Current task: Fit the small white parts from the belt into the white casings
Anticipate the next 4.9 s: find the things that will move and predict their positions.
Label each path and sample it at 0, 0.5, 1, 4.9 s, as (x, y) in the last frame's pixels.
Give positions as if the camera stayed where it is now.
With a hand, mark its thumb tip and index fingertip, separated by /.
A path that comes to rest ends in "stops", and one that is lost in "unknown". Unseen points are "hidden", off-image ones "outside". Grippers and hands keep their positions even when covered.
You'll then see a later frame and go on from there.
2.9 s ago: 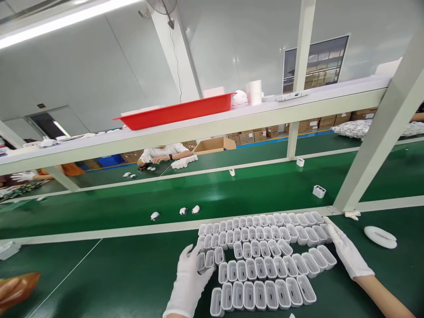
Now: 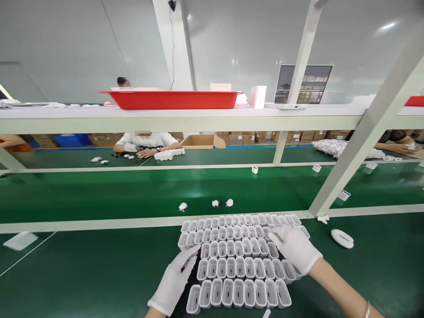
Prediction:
white plastic casing: (205, 251) (198, 253) (183, 263) (250, 205)
left hand: (197, 256)/(201, 249) (198, 257)/(200, 262) (187, 267)/(186, 255) unknown
right hand: (269, 231)/(273, 240) (230, 198)/(233, 195) unknown

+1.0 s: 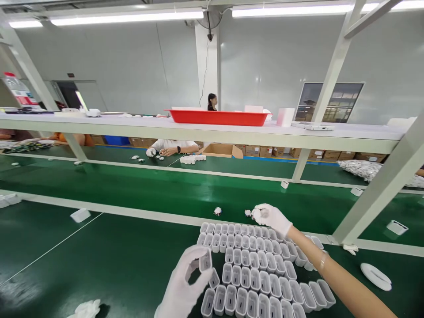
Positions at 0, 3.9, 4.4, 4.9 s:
small white part with wires: (218, 210) (218, 210) (240, 244) (267, 284)
white plastic casing: (205, 261) (276, 214) stops

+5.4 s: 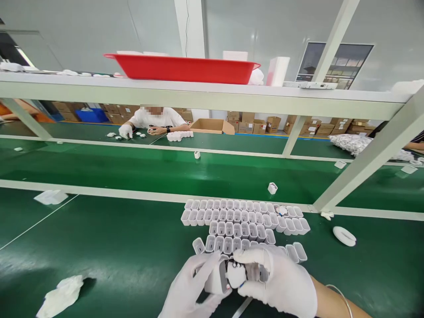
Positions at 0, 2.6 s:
white plastic casing: (218, 276) (266, 188)
left hand: (214, 280)/(219, 255) (185, 247)/(193, 239)
right hand: (241, 290)/(232, 271) (282, 215)/(285, 211)

